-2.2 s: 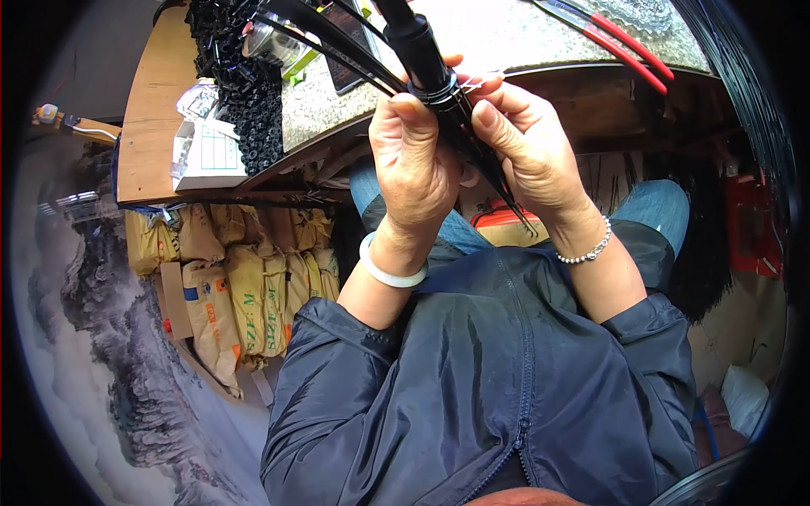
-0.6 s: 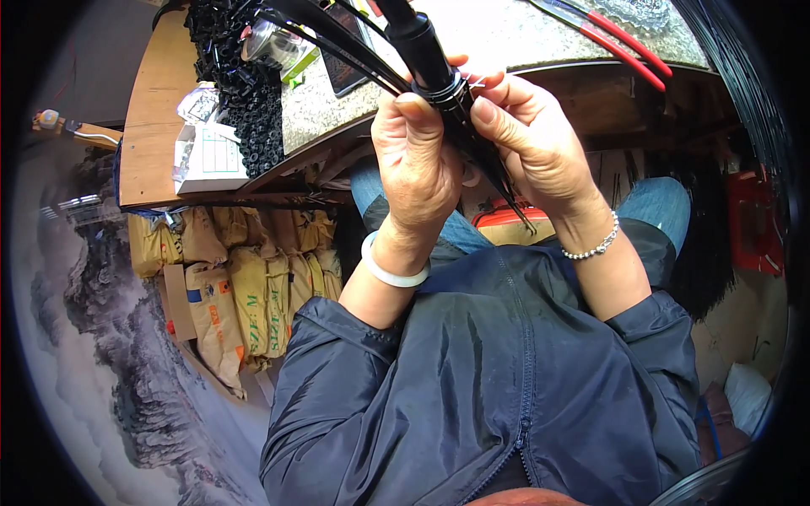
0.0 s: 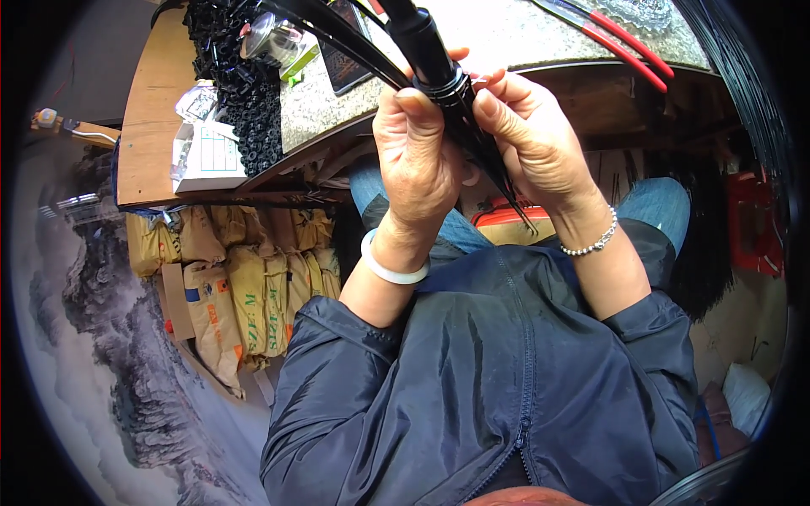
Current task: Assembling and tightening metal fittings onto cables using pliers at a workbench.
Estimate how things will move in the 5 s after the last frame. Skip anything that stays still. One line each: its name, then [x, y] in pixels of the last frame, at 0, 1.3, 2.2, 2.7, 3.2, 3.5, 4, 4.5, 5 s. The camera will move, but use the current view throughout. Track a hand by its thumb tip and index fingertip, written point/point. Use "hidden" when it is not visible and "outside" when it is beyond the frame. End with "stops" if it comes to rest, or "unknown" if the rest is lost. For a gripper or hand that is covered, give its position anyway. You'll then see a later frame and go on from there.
black umbrella rib bundle with hub: [443, 86] [451, 94] [475, 85] [422, 78] [410, 71] [407, 72] [396, 78] stops
thin file with orange and black handle: hidden hidden hidden outside outside [499, 3] [552, 82] [522, 150] [513, 154]
left hand: [406, 103]/[444, 50] [506, 89]/[509, 74] [520, 80]/[511, 60] [453, 63]/[459, 55] [427, 61]/[428, 51] [425, 61]/[426, 51] [424, 67]/[426, 58] [435, 71]/[435, 61] [437, 66]/[437, 56]
right hand: [479, 102]/[451, 81] [466, 181]/[479, 165] [500, 119]/[522, 72] outside outside outside [559, 80]/[551, 75] [535, 170]/[531, 153] [527, 170]/[519, 163]

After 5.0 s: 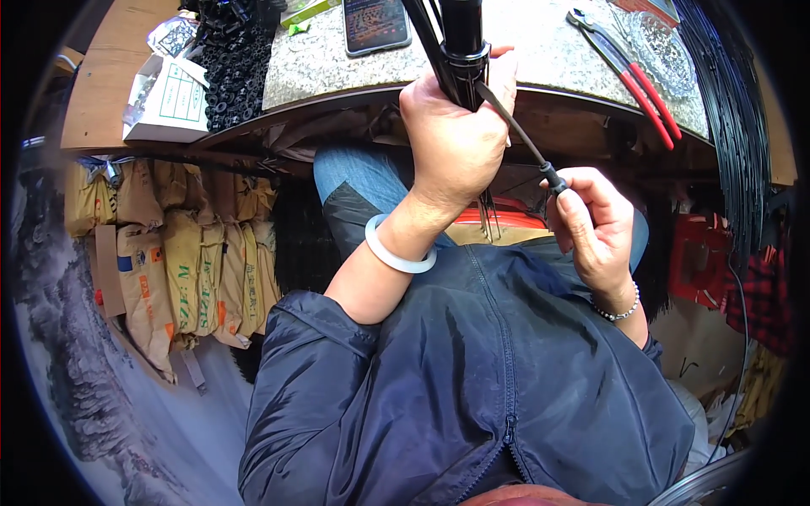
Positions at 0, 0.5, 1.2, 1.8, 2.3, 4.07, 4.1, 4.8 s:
black umbrella rib bundle with hub: [464, 66] [470, 66] [464, 70] [476, 73] [483, 71] [533, 84] stops
thin file with orange and black handle: [549, 173] [544, 173] [535, 182] [613, 174] [598, 180] [610, 221] stops
left hand: [515, 67]/[514, 57] [518, 68]/[511, 55] [516, 68]/[507, 64] [526, 71]/[521, 82] [537, 66]/[531, 77] [572, 86]/[558, 119] [575, 88]/[562, 110] [572, 98]/[564, 88]
right hand: [560, 193]/[550, 182] [549, 196]/[539, 179] [551, 196]/[523, 200] [654, 199]/[600, 173] [621, 205]/[587, 173] [590, 245]/[583, 204] [589, 244]/[584, 201] [583, 234]/[595, 187]

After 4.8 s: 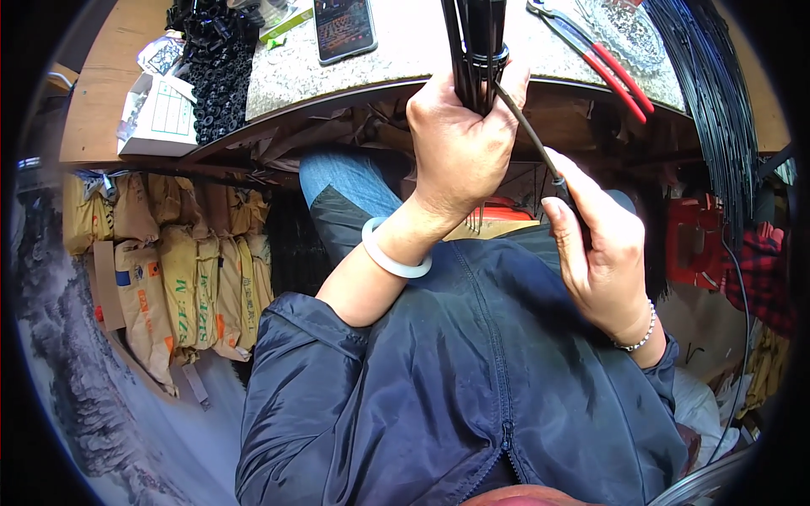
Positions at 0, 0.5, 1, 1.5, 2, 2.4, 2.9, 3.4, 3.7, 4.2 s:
black umbrella rib bundle with hub: [483, 68] [475, 66] [472, 69] [469, 75] [396, 86] [352, 85] [377, 85] [368, 88] [379, 97] [381, 84]
red-handled pliers: [591, 53] [591, 53] [591, 53] [591, 53] [591, 53] [591, 53] [591, 53] [591, 53] [583, 43] [579, 140]
thin file with orange and black handle: [559, 183] [539, 196] [540, 195] [558, 181] [549, 41] [498, 20] stops
left hand: [521, 76]/[513, 68] [519, 70]/[507, 74] [513, 71]/[503, 72] [509, 71]/[510, 60] [461, 89]/[480, 48] [410, 94]/[465, 49] [443, 71]/[460, 43] [435, 75]/[452, 53] [439, 82]/[463, 54] [429, 71]/[447, 51]
right hand: [549, 207]/[554, 158] [542, 215]/[538, 163] [540, 214]/[516, 175] [565, 208]/[562, 158] [559, 64]/[560, 39] [430, 215]/[426, 182] [438, 183]/[460, 116] [544, 91]/[567, 65] [605, 70]/[617, 69] [613, 201]/[621, 149]

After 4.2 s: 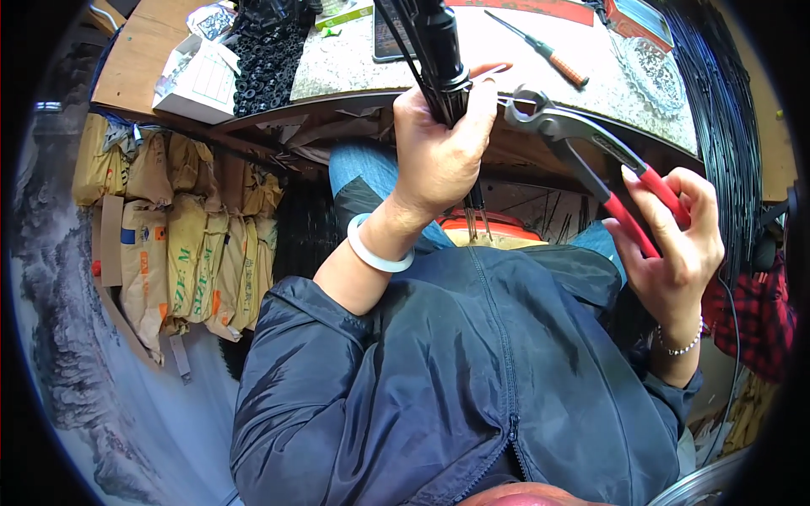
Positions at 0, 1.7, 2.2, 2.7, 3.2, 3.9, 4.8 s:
black umbrella rib bundle with hub: [447, 89] [478, 137] [478, 141] [492, 133] [425, 91] [600, 118] [509, 124]
red-handled pliers: [605, 167] [561, 244] [569, 209] [595, 201] [605, 194] [619, 168] [662, 113]
left hand: [491, 86]/[508, 72] [523, 149]/[549, 136] [520, 156]/[550, 134] [519, 143]/[533, 127] [513, 101]/[531, 60] [601, 147]/[593, 93] [564, 127]/[571, 144]
right hand: [626, 224]/[639, 179] [573, 329]/[554, 276] [588, 261]/[577, 202] [618, 245]/[630, 231] [612, 247]/[609, 249] [594, 208]/[586, 208] [567, 189]/[602, 108]

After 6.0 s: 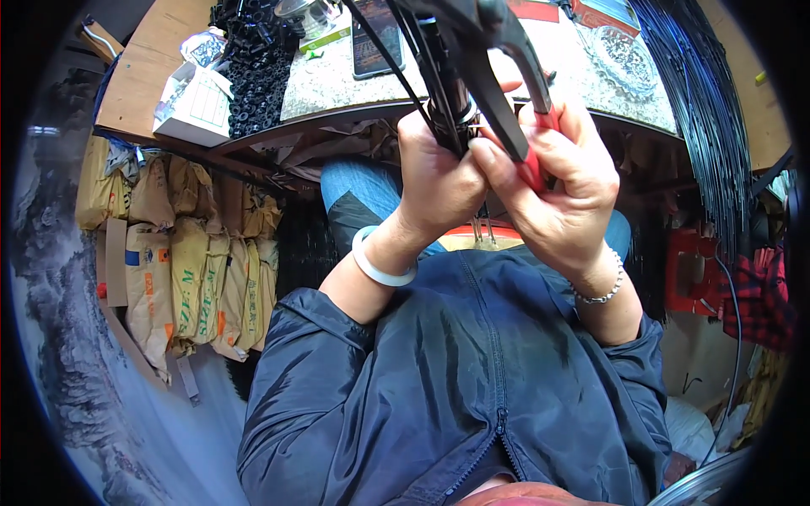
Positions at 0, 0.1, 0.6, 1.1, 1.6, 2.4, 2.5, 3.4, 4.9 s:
black umbrella rib bundle with hub: [453, 121] [446, 117] [446, 115] [446, 122] [438, 109] [478, 135] [482, 139] [426, 100] [455, 130]
red-handled pliers: [521, 108] [544, 103] [551, 215] [556, 218] [524, 212] [558, 119] [564, 122] [587, 153] [558, 236]
left hand: [512, 126]/[516, 91] [495, 113]/[502, 87] [492, 117]/[500, 114] [483, 121]/[494, 123] [485, 100]/[494, 77] [524, 148]/[521, 105] [518, 151]/[521, 109] [472, 91]/[480, 70] [504, 131]/[515, 102]
right hand: [488, 158]/[499, 136] [523, 167]/[523, 154] [568, 259]/[552, 256] [578, 248]/[562, 257] [520, 252]/[522, 253] [498, 160]/[506, 136] [502, 162]/[510, 140] [595, 185]/[598, 150] [579, 311]/[556, 267]

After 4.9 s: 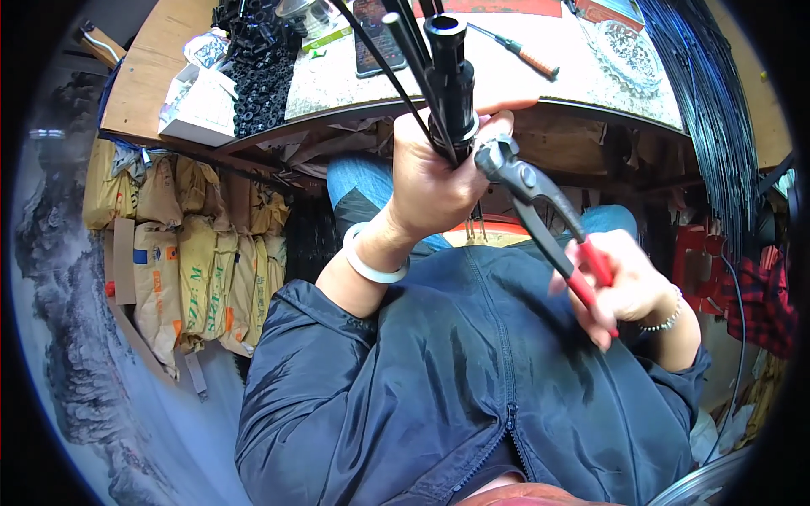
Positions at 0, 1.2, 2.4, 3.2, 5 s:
black umbrella rib bundle with hub: [453, 129] [480, 124] [467, 79] [470, 85] [492, 90]
red-handled pliers: [559, 234] [554, 203] [669, 40] [590, 81] [548, 199]
left hand: [502, 129]/[513, 100] [512, 127]/[525, 108] [525, 72]/[530, 52] [528, 90]/[534, 56] [554, 109]/[543, 59]
right hand: [580, 309]/[558, 265] [557, 231]/[560, 241] [640, 48]/[633, 57] [560, 71]/[551, 73] [511, 100]/[532, 80]

